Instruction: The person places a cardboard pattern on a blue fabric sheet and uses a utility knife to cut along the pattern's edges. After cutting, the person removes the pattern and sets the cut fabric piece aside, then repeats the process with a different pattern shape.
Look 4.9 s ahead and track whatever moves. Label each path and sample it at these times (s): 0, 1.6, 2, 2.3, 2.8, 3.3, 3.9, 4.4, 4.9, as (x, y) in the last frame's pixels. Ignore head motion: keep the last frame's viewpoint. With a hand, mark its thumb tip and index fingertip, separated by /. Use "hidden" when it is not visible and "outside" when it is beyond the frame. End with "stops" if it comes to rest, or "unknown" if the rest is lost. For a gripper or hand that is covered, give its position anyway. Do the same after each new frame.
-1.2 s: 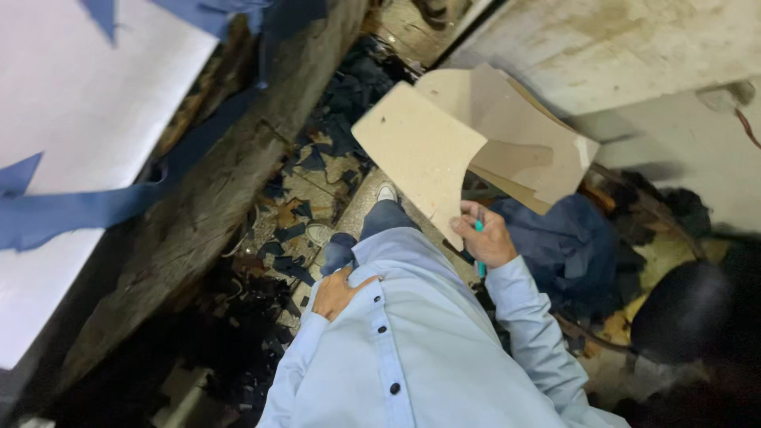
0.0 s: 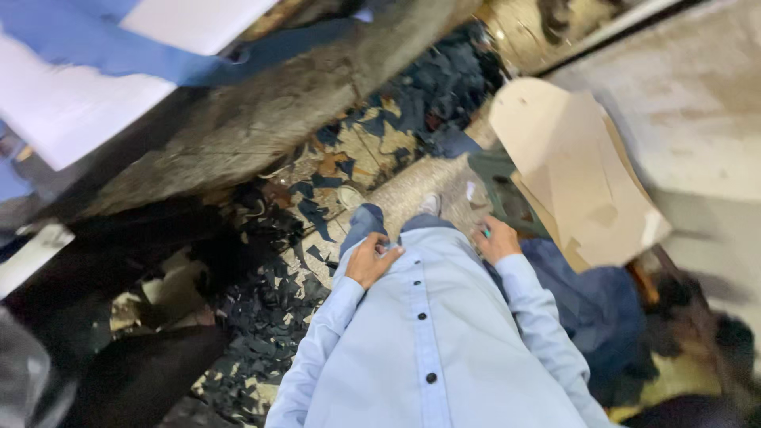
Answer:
green-handled utility knife: (486, 233) outside outside outside hidden hidden hidden outside outside
large blue leather sheet: (131, 50) outside outside outside outside outside outside outside outside
right hand: (461, 222)/(469, 210) outside outside outside outside outside outside outside outside

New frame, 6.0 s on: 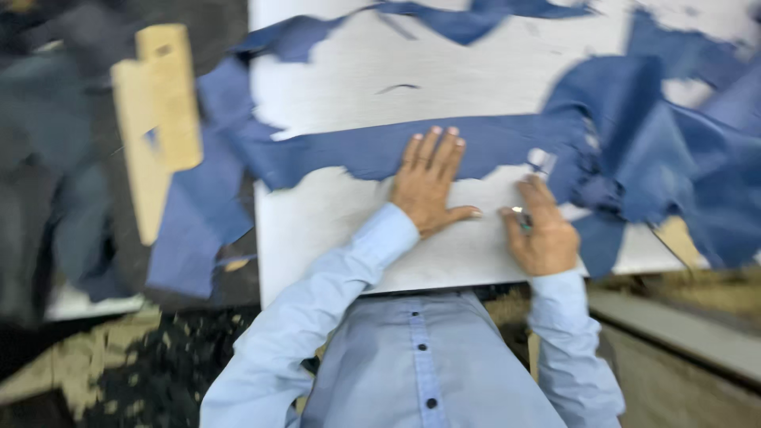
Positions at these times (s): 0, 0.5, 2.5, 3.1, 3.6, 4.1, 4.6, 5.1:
green-handled utility knife: (523, 220) (711, 288) hidden (590, 119) (572, 182) (610, 175) (591, 180) (585, 160)
large blue leather sheet: (618, 131) (710, 145) (649, 122) (649, 122) (649, 122) (649, 122) (649, 122) (666, 124)
long cardboard strip pattern: hidden hidden (637, 95) (439, 143) (456, 133) (451, 134) stops
left hand: (482, 216)/(459, 138) (553, 204)/(551, 122) (380, 220)/(320, 157) (348, 178)/(343, 142) (363, 171)/(362, 134) (366, 167)/(368, 132) stops
right hand: (509, 210)/(527, 183) (703, 265)/(748, 255) (663, 215)/(665, 206) (562, 116)/(573, 93) (572, 184)/(578, 145) (587, 160)/(599, 141) (570, 170)/(589, 162) (583, 162)/(599, 154)

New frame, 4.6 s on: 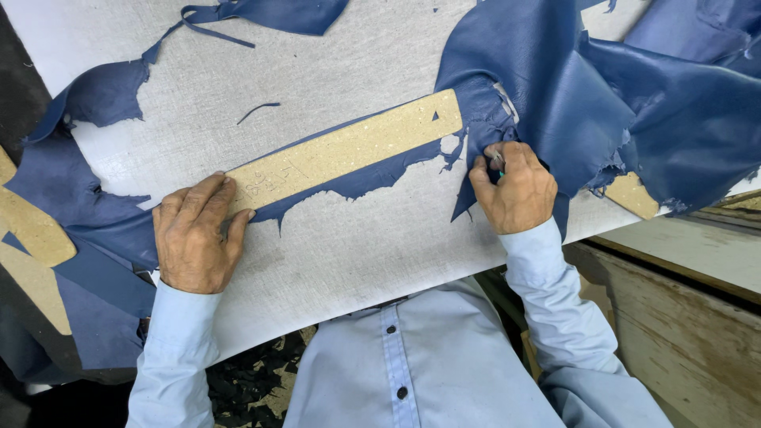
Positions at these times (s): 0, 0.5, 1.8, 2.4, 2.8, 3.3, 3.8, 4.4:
green-handled utility knife: (499, 169) (492, 144) (472, 159) (488, 155) (495, 158) (495, 157) (499, 165) hidden
large blue leather sheet: (559, 95) (565, 96) (546, 42) stops
left hand: (247, 215)/(230, 183) (246, 217)/(229, 182) (172, 223)/(143, 199) (236, 222)/(221, 188) (234, 221)/(223, 188) (235, 220)/(224, 189) (191, 217)/(181, 185) (293, 186)/(327, 153)
right hand: (476, 161)/(494, 148) (491, 146)/(506, 134) (463, 147)/(458, 137) (489, 153)/(472, 119) (494, 152)/(477, 117) (494, 153)/(477, 119) (496, 165)/(488, 135) (290, 215)/(271, 214)

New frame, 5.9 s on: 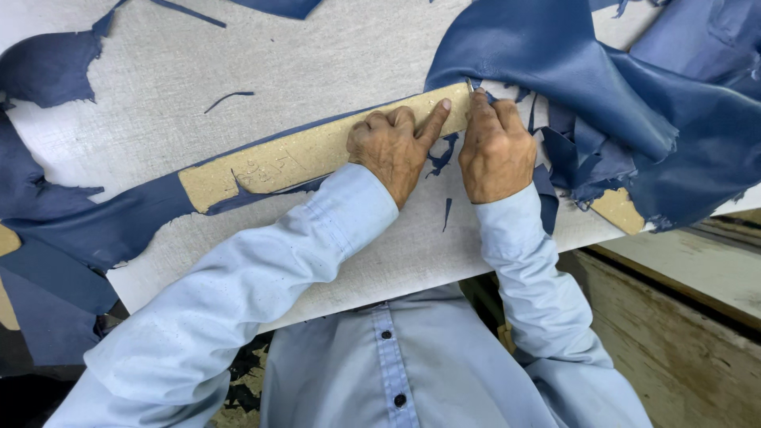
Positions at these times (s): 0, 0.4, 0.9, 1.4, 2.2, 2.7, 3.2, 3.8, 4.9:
green-handled utility knife: (473, 87) (480, 168) (542, 118) (607, 65) (191, 258) (284, 275) (365, 290) (374, 286) (397, 199)
long cardboard strip pattern: (327, 147) (313, 153) (325, 148) (322, 142) (297, 170) (333, 205) (369, 239) (369, 245) (346, 265)
rectangular blue leather strip: hidden hidden hidden hidden hidden hidden (303, 162) (200, 239) outside
thin ragged blue leather trimming: (297, 188) (297, 188) (297, 188) (297, 188) (297, 188) (297, 188) (407, 193) (399, 180) (399, 180)
left hand: (396, 154)/(443, 106) (376, 188)/(362, 139) (375, 251)/(321, 175) (381, 248)/(322, 165) (249, 168)/(290, 138) unknown
right hand: (479, 115)/(481, 94) (459, 164)/(453, 152) (209, 179)/(167, 163) (510, 69)/(488, 63) (178, 246)/(170, 228) (205, 271)/(191, 251) (346, 273)/(365, 252) (353, 272)/(368, 245) (379, 193)/(388, 179)

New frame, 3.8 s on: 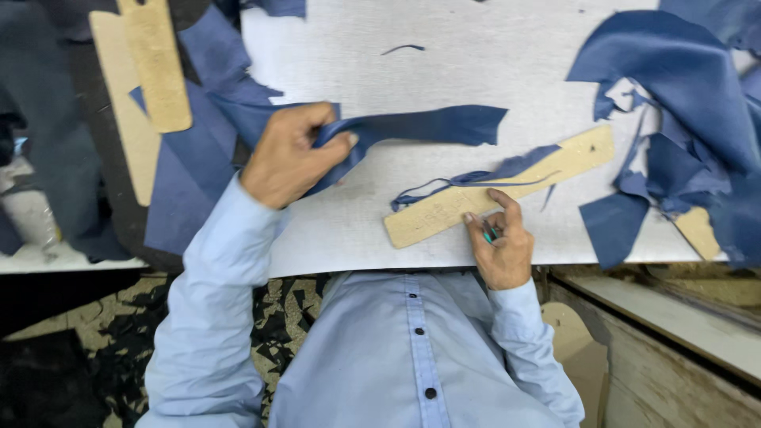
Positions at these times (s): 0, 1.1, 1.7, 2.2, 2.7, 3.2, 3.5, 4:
green-handled utility knife: (489, 233) (558, 137) (524, 224) (541, 106) (601, 124) (590, 136) (608, 157) (622, 234)
long cardboard strip pattern: (502, 188) (477, 202) (519, 241) (517, 239) (517, 239) (517, 239) (517, 239) (530, 235)
rectangular blue leather strip: (398, 126) (145, 160) (217, 144) stops
jagged blue leather offcut: (244, 101) (244, 101) (400, 77) (390, 65) (413, 74) (433, 112) (433, 109) (441, 109)
thin ragged blue leather trimming: (499, 170) (499, 170) (479, 215) (497, 205) stops
left hand: (350, 138)/(333, 148) (274, 130)/(242, 72) (314, 86)/(318, 86) (294, 24)/(304, 7) unknown
right hand: (470, 217)/(493, 194) (540, 132)/(558, 116) (514, 223)/(518, 205) (508, 81)/(522, 83) (567, 97)/(582, 78) (563, 124)/(584, 106) (593, 142)/(615, 127) (609, 220)/(623, 211)

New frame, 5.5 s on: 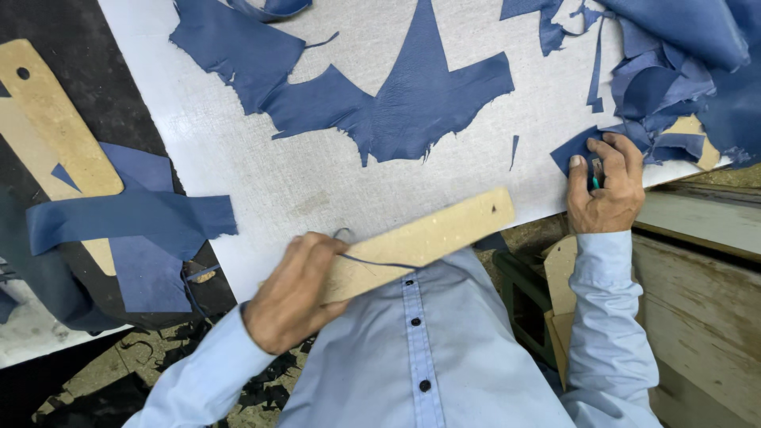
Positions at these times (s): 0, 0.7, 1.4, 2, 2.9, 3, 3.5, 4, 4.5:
green-handled utility knife: (596, 174) (590, 162) (477, 116) (448, 132) (689, 42) (594, 75) (532, 146) (492, 138) (417, 100)
long cardboard strip pattern: (404, 247) (396, 120) (397, 120) (410, 116) (403, 121) (403, 121) (396, 107) (382, 80) (379, 76)
left hand: (352, 295)/(343, 240) (342, 174)/(341, 123) (344, 176)/(340, 129) (332, 160)/(338, 126) (331, 154)/(345, 130) (332, 160)/(344, 130) (329, 164)/(327, 116) (316, 136)/(313, 87) (310, 128)/(315, 90)
right hand: (578, 160)/(591, 147) (588, 165)/(593, 143) (492, 126)/(486, 112) (383, 159)/(364, 148) (579, 72)/(564, 66) (608, 82)/(607, 76) (524, 142)/(530, 132) (490, 137)/(489, 126) (429, 103)/(422, 93)

